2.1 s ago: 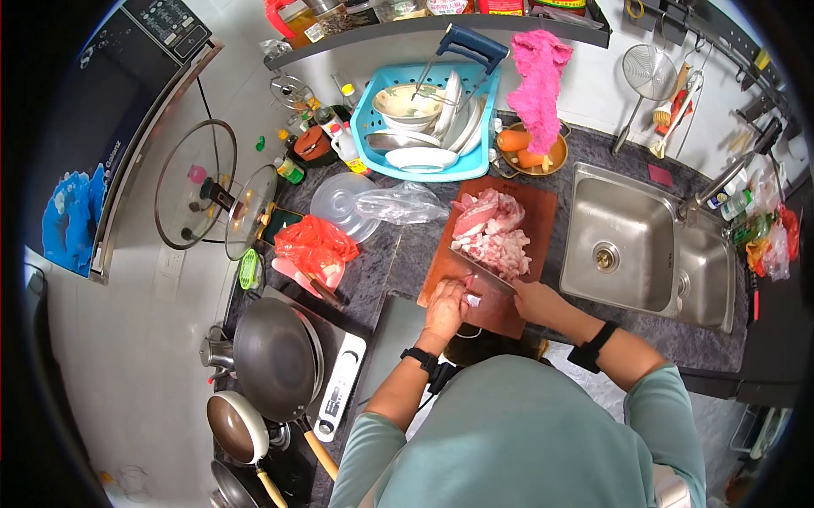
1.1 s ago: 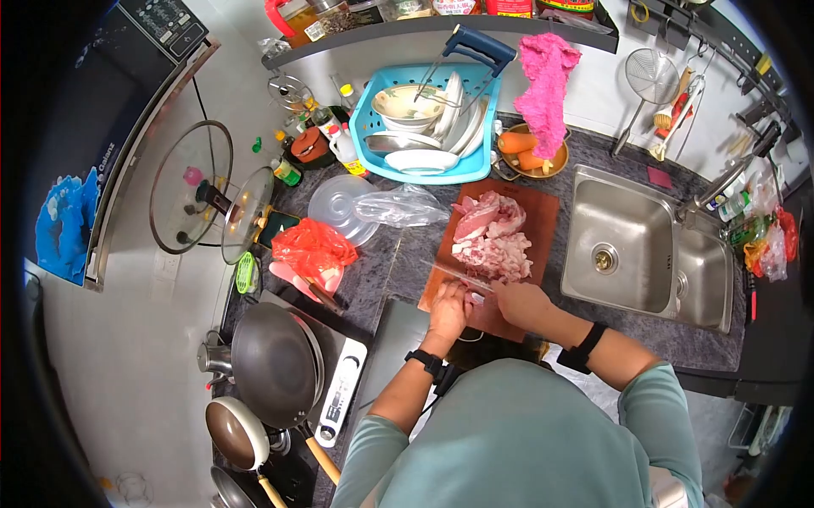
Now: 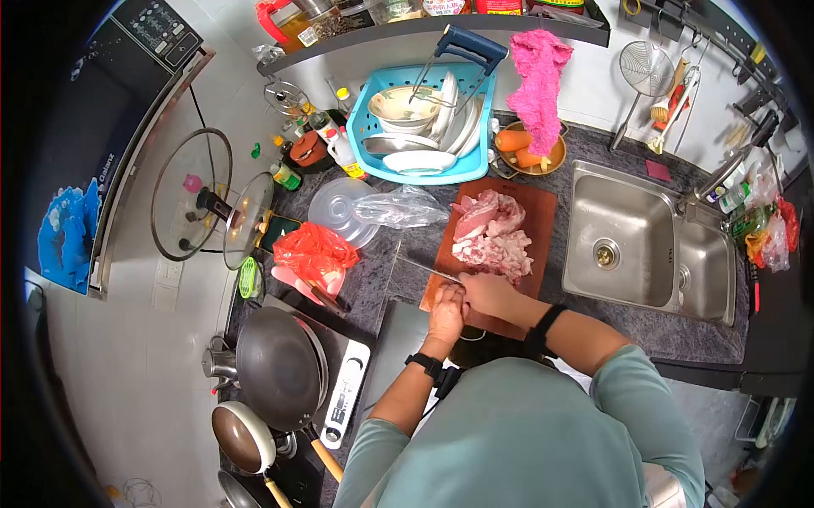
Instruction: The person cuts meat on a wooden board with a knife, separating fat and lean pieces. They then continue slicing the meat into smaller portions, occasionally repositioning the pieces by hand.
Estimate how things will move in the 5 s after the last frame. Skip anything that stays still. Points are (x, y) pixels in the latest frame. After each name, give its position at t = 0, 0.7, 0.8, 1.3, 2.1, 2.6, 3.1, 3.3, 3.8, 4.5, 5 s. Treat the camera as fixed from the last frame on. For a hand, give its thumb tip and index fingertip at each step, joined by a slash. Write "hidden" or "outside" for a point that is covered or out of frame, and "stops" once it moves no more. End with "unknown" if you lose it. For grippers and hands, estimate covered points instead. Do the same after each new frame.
steel cleaver: (435, 272) (471, 270) (471, 281) (480, 287) (482, 282) (470, 267) (467, 276) (457, 269) (466, 276) (483, 267) (475, 282)
left hand: (465, 304)/(463, 292) (463, 305)/(462, 293) (463, 305)/(463, 295) (460, 303)/(464, 293) (463, 290)/(468, 279) (462, 293)/(468, 282) (459, 296)/(469, 286) (458, 298)/(468, 287) (473, 301)/(475, 289) (460, 286)/(460, 279) (467, 289)/(466, 280)
right hand: (466, 291)/(466, 285) (506, 295)/(505, 290) (508, 303)/(507, 299) (517, 310)/(517, 305) (518, 311)/(518, 305) (500, 297)/(499, 292) (499, 303)/(499, 299) (480, 298)/(482, 296) (482, 300)/(481, 293) (502, 300)/(508, 286) (506, 315)/(513, 304)

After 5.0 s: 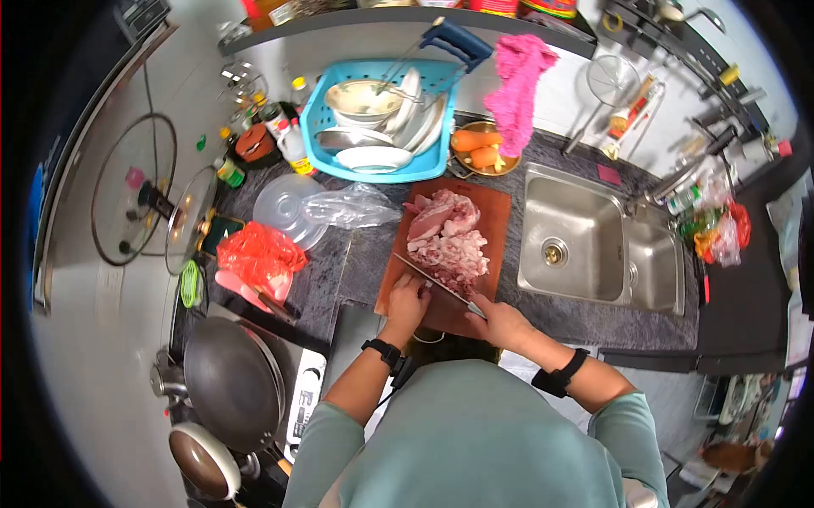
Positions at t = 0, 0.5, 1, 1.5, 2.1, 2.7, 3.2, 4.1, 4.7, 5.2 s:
steel cleaver: (436, 283) (416, 267) (414, 276) (427, 286) (417, 265) (402, 269) (428, 290) (423, 290) (431, 292) (409, 282)
small strip of pork: (425, 286) (423, 289) (421, 290) (420, 293) (422, 292) (424, 296) (420, 297) (423, 299) (424, 302) (425, 305)
left hand: (424, 291)/(423, 282) (420, 296)/(424, 288) (418, 298)/(424, 290) (415, 301)/(420, 294) (419, 301)/(421, 293) (422, 301)/(420, 293) (418, 299)/(415, 291) (423, 307)/(426, 299) (422, 312)/(426, 303) (421, 315)/(426, 307)
right hand: (470, 316)/(476, 304) (445, 294)/(451, 284) (447, 301)/(453, 292) (466, 307)/(470, 298) (449, 295)/(455, 286) (433, 298)/(439, 287) (467, 321)/(473, 310) (458, 315)/(463, 305) (470, 317)/(474, 307) (446, 308)/(447, 299)

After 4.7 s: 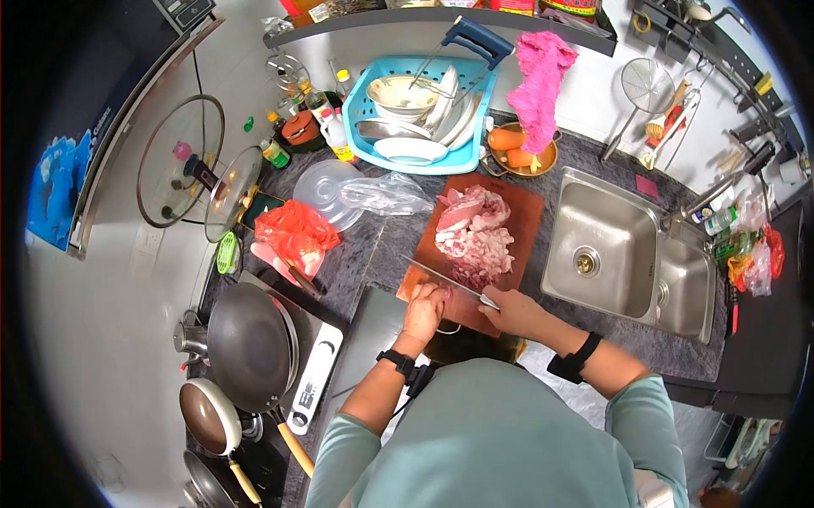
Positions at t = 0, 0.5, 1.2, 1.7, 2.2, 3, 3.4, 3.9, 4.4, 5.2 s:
steel cleaver: (449, 281) (430, 270) (425, 261) (452, 266) (442, 271) (440, 265) (459, 282) (453, 266) (438, 258) (435, 261)
left hand: (441, 301)/(445, 293) (439, 304)/(445, 297) (443, 298)/(449, 291) (444, 289)/(445, 285) (451, 291)/(451, 286) (455, 292)/(453, 284) (454, 293)/(453, 286) (445, 287)/(447, 279) (443, 287)/(446, 280) (436, 283)/(440, 278)
right hand: (484, 311)/(489, 301) (463, 300)/(466, 291) (453, 293)/(459, 286) (483, 300)/(488, 289) (475, 302)/(480, 293) (468, 295)/(473, 286) (495, 318)/(501, 307) (484, 301)/(489, 290) (461, 291)/(466, 282) (456, 295)/(464, 287)

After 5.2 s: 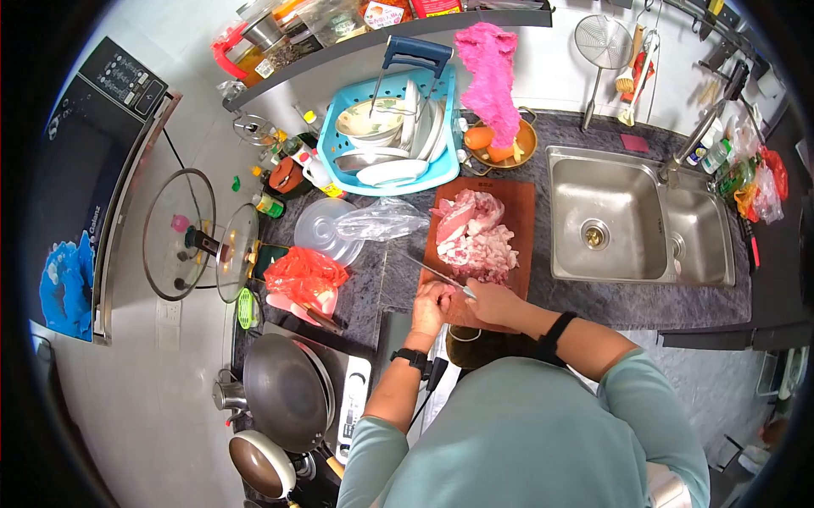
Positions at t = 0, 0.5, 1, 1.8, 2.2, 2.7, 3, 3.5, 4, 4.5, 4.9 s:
steel cleaver: (439, 274) (466, 294) (452, 274) (459, 284) (438, 280) (466, 281) (458, 293) (447, 281) (455, 292) (454, 285) (437, 283)
right hand: (467, 302)/(474, 293) (503, 322)/(508, 312) (482, 305)/(488, 294) (493, 313)/(498, 303) (471, 308)/(476, 297) (496, 311)/(502, 302) (492, 317)/(498, 307) (477, 305)/(487, 299) (488, 315)/(495, 307) (485, 308)/(494, 301) (469, 311)/(475, 304)

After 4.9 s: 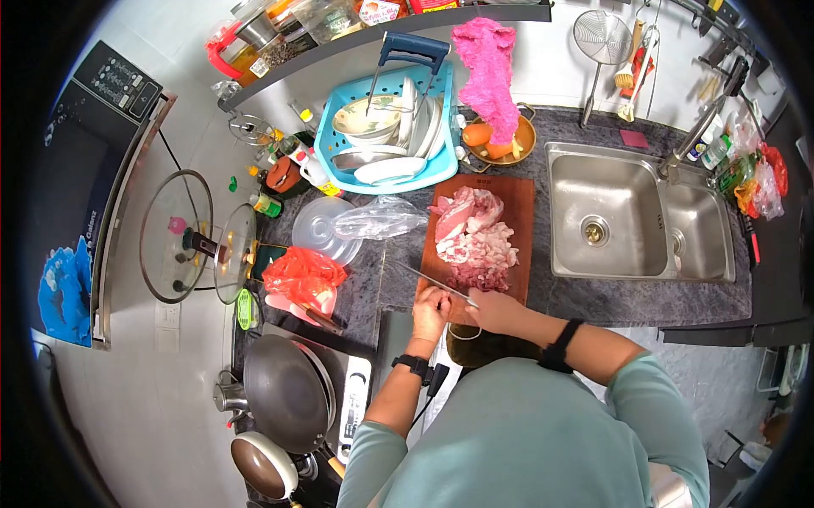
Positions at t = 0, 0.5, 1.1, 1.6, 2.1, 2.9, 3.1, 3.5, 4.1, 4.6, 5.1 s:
steel cleaver: (436, 282) (452, 270) (477, 247) (482, 256) (489, 299) (485, 291) (484, 290) (482, 290) (482, 290) (480, 294) (477, 267)
small strip of pork: (445, 301) (457, 297) (458, 282) hidden hidden hidden hidden hidden hidden hidden hidden
pork slab with fat rind: (452, 216) (452, 216) (452, 216) (452, 216) (454, 207) (413, 244) (413, 238) (441, 215) stops
lean pork chunk: (486, 207) (486, 207) (486, 207) (486, 207) (486, 207) (486, 207) (486, 207) (486, 207) (481, 208) (480, 199) (441, 203)
left hand: (445, 297)/(444, 293) (455, 295)/(453, 292) (453, 286)/(452, 284) (412, 258)/(413, 252) (470, 218)/(455, 216) (399, 247)/(403, 237) (399, 240)/(409, 222) (440, 221)/(434, 214) (481, 223)/(475, 204) (485, 215)/(476, 196) (427, 218)/(431, 192)
right hand: (468, 309)/(475, 302) (477, 298)/(484, 295) (504, 275)/(508, 282) (518, 282)/(520, 272) (527, 316)/(528, 305) (525, 307)/(528, 298) (525, 308)/(528, 298) (523, 311)/(527, 302) (526, 313)/(527, 306) (526, 320)/(525, 309) (519, 281)/(522, 270)

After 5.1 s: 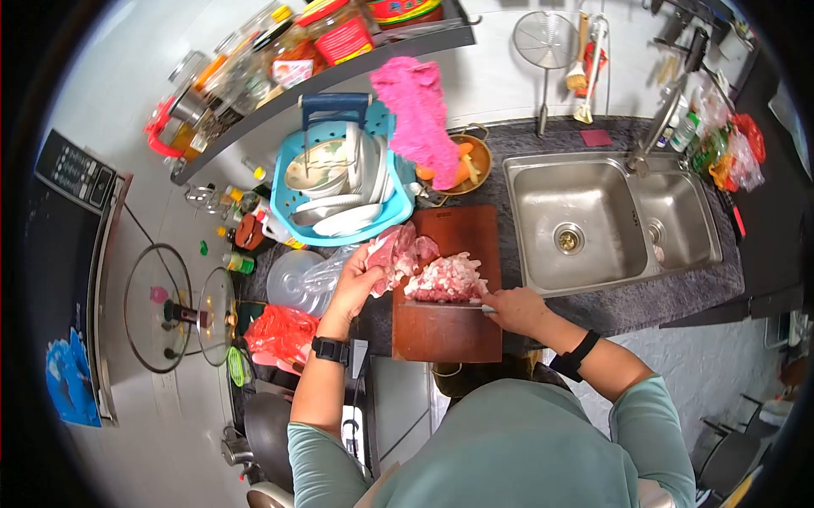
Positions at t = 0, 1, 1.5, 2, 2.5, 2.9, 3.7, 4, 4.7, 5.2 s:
steel cleaver: (445, 309) (449, 282) (461, 282) (462, 283) (453, 322) (430, 315) (448, 280) (456, 294) (443, 309) (415, 284)
lean pork chunk: (396, 254) (424, 306) (433, 314) (433, 318) (415, 323) (409, 322) stops
pile of diced pork: (448, 279) (451, 260) stops
left hand: (385, 271)/(386, 243) (416, 314)/(412, 290) (427, 303)/(411, 294) (429, 304)/(422, 300) (406, 321)/(394, 313) (437, 340)/(434, 332) (446, 313)/(445, 300) (442, 320)/(442, 315) (443, 321)/(442, 313) (440, 326)/(438, 319)
right hand: (489, 315)/(491, 303) (483, 309)/(490, 301) (496, 314)/(502, 307) (497, 315)/(507, 311) (491, 343)/(500, 336) (469, 341)/(477, 332) (487, 313)/(493, 301) (493, 322)/(499, 311) (480, 336)/(487, 326) (447, 308)/(452, 299)

